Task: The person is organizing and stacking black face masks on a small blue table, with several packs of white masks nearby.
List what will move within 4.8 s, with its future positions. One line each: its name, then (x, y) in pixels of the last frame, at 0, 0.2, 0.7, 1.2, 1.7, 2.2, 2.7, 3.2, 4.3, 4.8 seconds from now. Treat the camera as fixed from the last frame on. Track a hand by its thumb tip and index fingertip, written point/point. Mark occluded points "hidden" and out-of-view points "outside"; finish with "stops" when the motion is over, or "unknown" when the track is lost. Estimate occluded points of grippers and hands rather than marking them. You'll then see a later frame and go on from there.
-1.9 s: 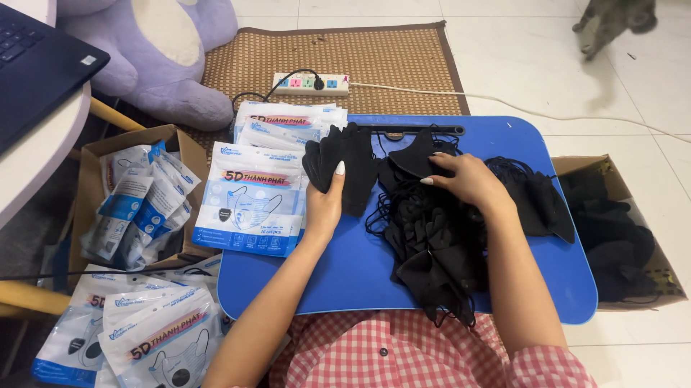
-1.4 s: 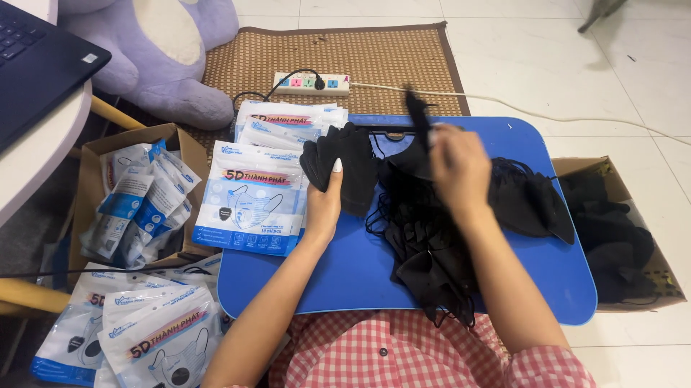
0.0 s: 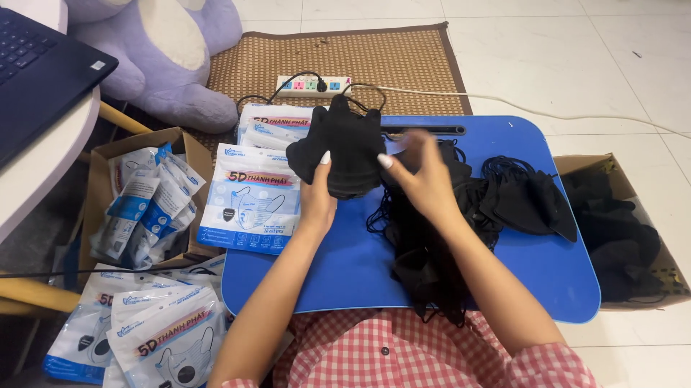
stack of black face masks: (337, 151) (358, 152) (371, 185) (372, 192) (429, 124) (438, 114) (355, 137) (364, 151) (369, 145) (369, 146)
left hand: (331, 151)/(324, 141) (357, 162)/(347, 143) (346, 195)/(349, 166) (345, 198)/(362, 175) (426, 312)/(448, 261) (451, 238)/(449, 207) (351, 144)/(354, 144) (365, 156)/(367, 145) (354, 155)/(365, 144) (373, 168)/(370, 152)
right hand: (379, 159)/(407, 134) (368, 176)/(371, 165) (388, 197)/(383, 173) (373, 200)/(375, 185) (414, 161)/(423, 145) (428, 123)/(426, 121) (425, 135)/(408, 143) (370, 184)/(386, 141) (412, 164)/(409, 126) (370, 185)/(384, 141)

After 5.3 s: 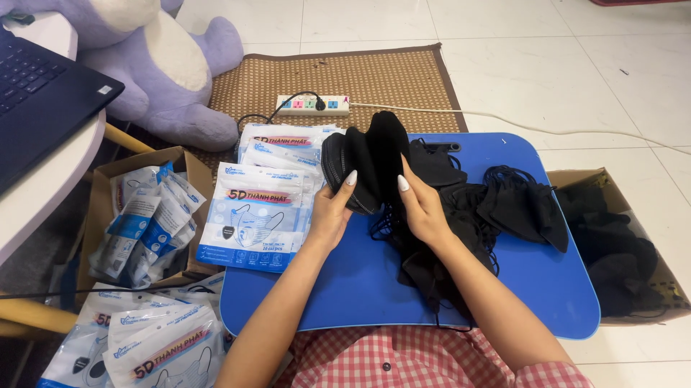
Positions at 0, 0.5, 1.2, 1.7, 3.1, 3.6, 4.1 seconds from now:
stack of black face masks: (365, 164) (365, 165) (364, 165) (365, 167) (372, 175) (335, 169) (362, 173)
left hand: (358, 175)/(357, 164) (357, 179)/(360, 174) (344, 172)/(351, 168) (358, 175)/(365, 165) (353, 173)/(365, 170) (320, 177)/(329, 174) (347, 183)/(355, 181)
right hand: (403, 179)/(397, 151) (408, 185)/(410, 152) (425, 176)/(423, 146) (390, 190)/(387, 161) (394, 182)/(394, 156) (466, 156)/(500, 127) (392, 188)/(383, 165)

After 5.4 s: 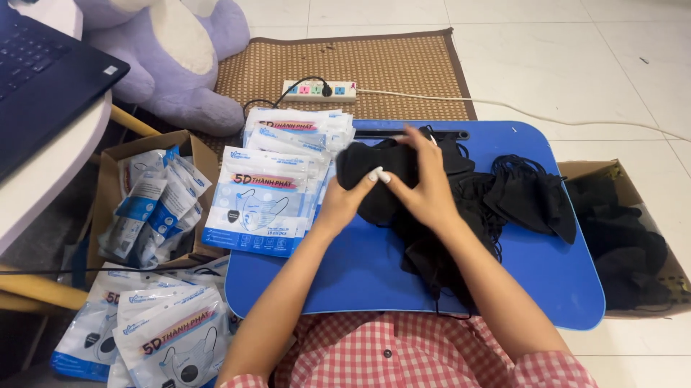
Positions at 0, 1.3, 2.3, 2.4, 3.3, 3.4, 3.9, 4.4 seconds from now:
stack of black face masks: (376, 175) (425, 139) (388, 161) (372, 177) (397, 180) hidden hidden hidden
white and blue plastic mask pouch: (259, 202) (262, 208) (315, 151) (312, 147) (346, 129) (361, 141) (382, 150) (299, 173)
left hand: (377, 173)/(374, 160) (255, 181)/(253, 165) (328, 194)/(329, 187) (330, 190)/(331, 180) (378, 174)/(382, 159) (399, 194)/(400, 180) (369, 176)/(389, 149) (281, 135)/(270, 134)
right hand: (382, 177)/(405, 128) (408, 150)/(411, 144) (385, 171)/(387, 155) (369, 188)/(372, 163) (390, 183)/(384, 162) (383, 176)/(379, 165) (389, 177)/(377, 162) (457, 145)/(455, 139)

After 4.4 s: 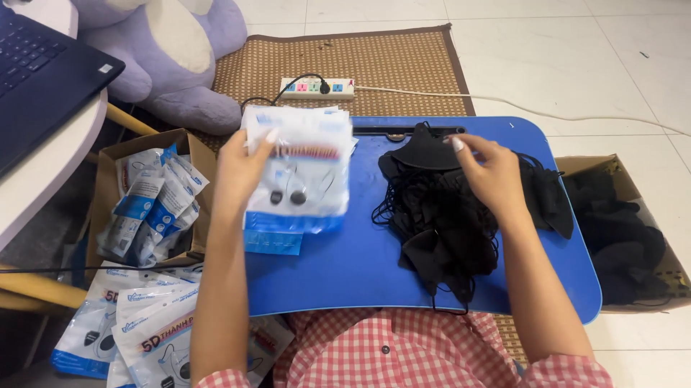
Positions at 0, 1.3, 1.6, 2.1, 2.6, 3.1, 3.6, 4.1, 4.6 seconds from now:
white and blue plastic mask pouch: (296, 170) (287, 190) (64, 239) (132, 289) stops
black face mask: (424, 151) (424, 151) (410, 156) (426, 153) (416, 123) (357, 144) (341, 154) (342, 161) (343, 159)
black face mask: hidden hidden hidden hidden hidden (427, 254) (424, 236) (454, 160) (440, 168)
left hand: (277, 133)/(266, 131) (263, 176)/(259, 171) outside (247, 196)/(224, 198) (346, 155)/(350, 131) (330, 145)/(341, 141) stops
right hand: (453, 141)/(451, 135) (412, 164)/(407, 150) (442, 153)/(435, 147) (430, 164)/(431, 141) (422, 144)/(426, 132) (453, 175)/(455, 155) (435, 248)/(433, 202) (457, 117)/(444, 118) (490, 132)/(500, 104)

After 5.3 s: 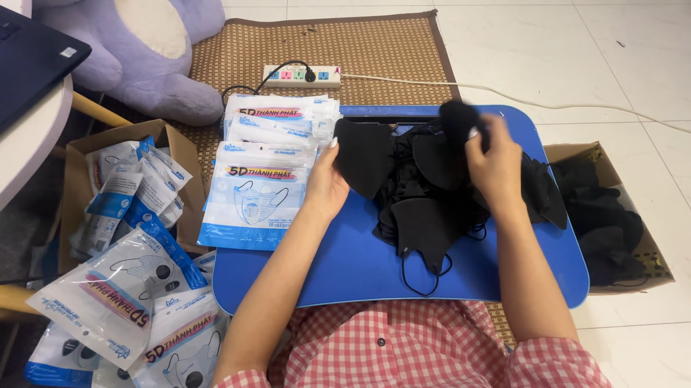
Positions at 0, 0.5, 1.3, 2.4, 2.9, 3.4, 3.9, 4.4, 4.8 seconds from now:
black face mask: (437, 162) (434, 155) (430, 145) (430, 162) (362, 150) (337, 138) (338, 140) (359, 150) hidden
black face mask: (460, 125) (389, 132) (356, 146) (354, 147) hidden hidden hidden hidden hidden
black face mask: (425, 227) (425, 227) (425, 227) (425, 227) (425, 227) (423, 228) (435, 216) (410, 124) (362, 144)
left hand: (336, 140)/(344, 131) (344, 141)/(359, 133) (345, 140)/(345, 133) (340, 132)/(345, 130) (354, 141)/(355, 138) (321, 128)/(320, 122) (323, 129)/(321, 123) (346, 134)/(350, 129) (342, 137)/(354, 131)
right hand: (474, 134)/(479, 115) (413, 161)/(398, 139) (437, 151)/(453, 127) (443, 133)/(453, 133) (371, 124)/(373, 100) (430, 229)/(433, 194) (443, 196)/(446, 178) (419, 133)/(424, 106) (361, 171)/(357, 140)

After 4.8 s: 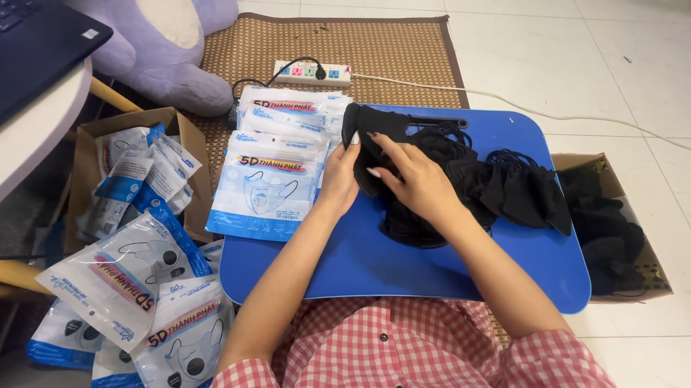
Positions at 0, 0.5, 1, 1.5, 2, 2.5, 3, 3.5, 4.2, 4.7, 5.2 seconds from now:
black face mask: (380, 140) (380, 152) (435, 99) (381, 137) (368, 136) (356, 136) (352, 135) (354, 138) hidden hidden hidden
black face mask: hidden hidden hidden hidden hidden (422, 208) (422, 208) (424, 199) (378, 144) (357, 141) (354, 141)
left hand: (359, 132)/(369, 128) (370, 144)/(380, 139) (351, 130)/(357, 127) (365, 135)/(373, 130) (393, 179)/(392, 137) (349, 132)/(341, 126) (343, 125)/(337, 124) (347, 128)/(340, 127) (339, 120)/(359, 126) (347, 127)/(339, 129) (347, 123)/(338, 128)
right hand: (375, 167)/(375, 135) (400, 167)/(368, 140) (466, 105)/(468, 99) (367, 181)/(364, 158) (377, 162)/(389, 118) (429, 147)/(424, 131) (433, 212)/(427, 196) (441, 182)/(437, 177) (403, 129)/(405, 127) (443, 126)/(437, 121) (435, 224)/(431, 187)

